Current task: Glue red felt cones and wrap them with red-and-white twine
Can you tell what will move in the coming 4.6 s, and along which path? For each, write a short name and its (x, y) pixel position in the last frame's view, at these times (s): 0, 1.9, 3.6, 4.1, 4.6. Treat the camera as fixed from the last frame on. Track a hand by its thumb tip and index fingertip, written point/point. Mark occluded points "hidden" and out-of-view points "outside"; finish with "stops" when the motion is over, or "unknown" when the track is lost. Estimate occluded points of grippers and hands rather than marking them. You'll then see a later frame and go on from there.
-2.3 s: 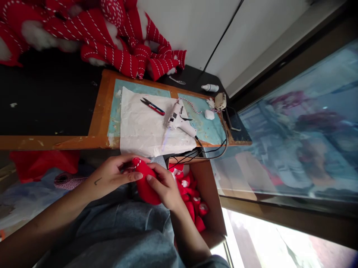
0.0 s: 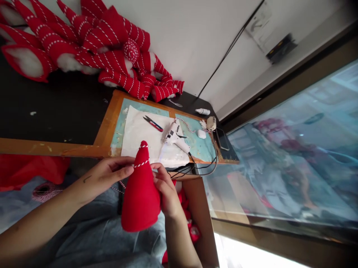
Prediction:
red felt cone: (141, 192) (138, 185) (138, 179) (136, 181) (134, 180)
red-and-white twine: (136, 165) (128, 167) hidden (131, 176) (131, 172)
left hand: (139, 166)/(142, 164) (129, 167)/(125, 167) unknown
right hand: (150, 178)/(148, 172) (142, 178)/(141, 171) (135, 182)/(144, 171) (144, 182)/(139, 170) (140, 181)/(139, 172)

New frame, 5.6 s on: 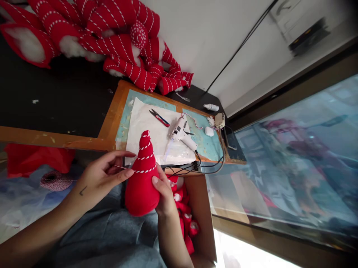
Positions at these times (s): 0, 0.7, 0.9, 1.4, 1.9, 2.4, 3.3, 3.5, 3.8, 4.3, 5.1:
red felt cone: (142, 179) (141, 177) (145, 171) (142, 173) (138, 171) (143, 174) (150, 160) (145, 164) (140, 168) (144, 167) (146, 166)
left hand: (135, 167)/(134, 159) (137, 166)/(137, 159) (131, 167)/(126, 168) (134, 165)/(129, 162) (134, 162)/(132, 156) (135, 166)/(137, 160) (125, 176)/(119, 179) (127, 167)/(124, 170) (132, 164)/(131, 161) (134, 168)/(128, 166) (124, 166)/(122, 168)
right hand: (151, 177)/(145, 165) (148, 175)/(146, 168) (147, 169)/(153, 165) (152, 171)/(148, 165) (136, 181)/(148, 163) (152, 170)/(145, 165) (143, 171)/(159, 160) (150, 174)/(155, 163) (154, 172)/(146, 162) (148, 173)/(146, 162) (157, 173)/(155, 162)

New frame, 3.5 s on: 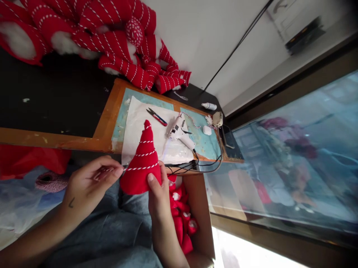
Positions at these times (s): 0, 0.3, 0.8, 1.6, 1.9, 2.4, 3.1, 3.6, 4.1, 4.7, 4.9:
red-and-white twine: (126, 170) (128, 172) (131, 172) (124, 169) (130, 173) (133, 171) (134, 174) (136, 174) (135, 171) (130, 171) (130, 170)
left hand: (123, 168)/(120, 170) (128, 165)/(128, 161) (130, 169)/(124, 166) (120, 166)/(118, 168) (128, 168)/(124, 171) (129, 168)/(123, 175) (131, 171)/(126, 183) (130, 172)/(119, 183) (131, 168)/(122, 176) (128, 167)/(123, 176) (131, 164)/(123, 171)
right hand: (147, 174)/(152, 163) (151, 172)/(142, 162) (144, 173)/(143, 162) (153, 173)/(152, 162) (150, 172)/(149, 166) (147, 175)/(143, 162) (156, 172)/(141, 170) (165, 171)/(146, 156) (142, 180)/(140, 158) (159, 170)/(145, 163) (153, 180)/(148, 164)

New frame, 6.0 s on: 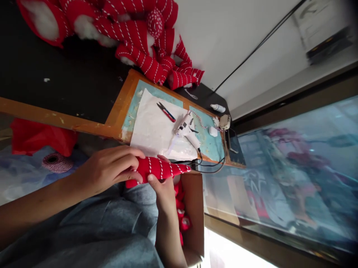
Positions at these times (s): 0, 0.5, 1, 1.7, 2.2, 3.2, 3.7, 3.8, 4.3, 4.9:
red felt cone: (154, 169) (153, 178) (148, 180) (142, 188) (124, 191) (113, 193) (110, 188) (109, 185) (108, 191) (108, 192)
red-and-white twine: (147, 165) (125, 184) (128, 175) (121, 182) (112, 193) (95, 207) (100, 195) (98, 192) (95, 195) (94, 179)
left hand: (141, 170)/(132, 171) (119, 184)/(105, 190) (128, 164)/(127, 168) (124, 176)/(118, 176) (112, 191)/(106, 190) (99, 197)/(110, 175) (99, 185)/(109, 165) (99, 182)/(111, 162) (97, 161)/(100, 158) (98, 174)/(98, 175)
right hand: (146, 176)/(158, 156) (144, 180)/(154, 171) (140, 189)/(151, 173) (138, 200)/(144, 179) (153, 176)/(141, 176) (125, 185)/(119, 186) (102, 198)/(109, 176) (95, 196)/(105, 173) (94, 192)/(101, 174) (100, 181)/(101, 180)

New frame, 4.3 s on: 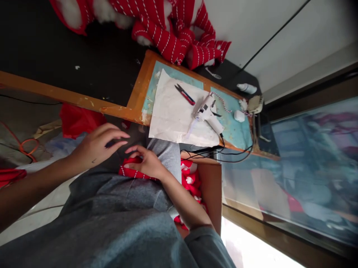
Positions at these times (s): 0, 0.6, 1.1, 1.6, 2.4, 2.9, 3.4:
red-and-white twine: (123, 170) (121, 158) (131, 156) (129, 151) (138, 148) (133, 159) (144, 161)
left hand: (122, 141)/(124, 139) (124, 153)/(123, 155) (133, 157)/(130, 156) (132, 150)/(130, 149) (136, 146)/(138, 148) (269, 211)/(260, 198) (242, 187)/(245, 189)
right hand: (121, 168)/(126, 154) (125, 160)/(126, 159) (128, 159)/(127, 157) (124, 161)/(129, 160) (135, 143)/(143, 145) unknown

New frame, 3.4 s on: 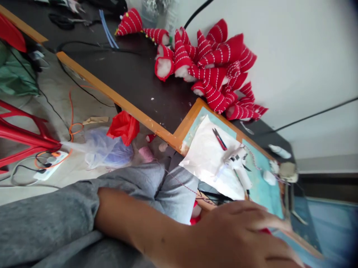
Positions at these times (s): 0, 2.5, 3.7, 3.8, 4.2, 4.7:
red felt cone: hidden (166, 170) (146, 152) (146, 151) (145, 159) (146, 163)
red and black thread snips: (220, 139) (223, 137) (173, 165) (176, 164) (180, 161) (183, 162)
red-and-white twine: (173, 187) (183, 157) (170, 150) (170, 150) (168, 154) (170, 155)
left hand: outside (177, 151)/(174, 155) (160, 143)/(159, 145) (159, 143)/(158, 146) (158, 148)/(157, 150) (159, 150)/(156, 153)
right hand: (230, 216)/(237, 216) (224, 145)/(229, 141) (173, 165)/(156, 173) (176, 163)/(157, 170) (180, 159)/(161, 168) (180, 161)/(162, 169)

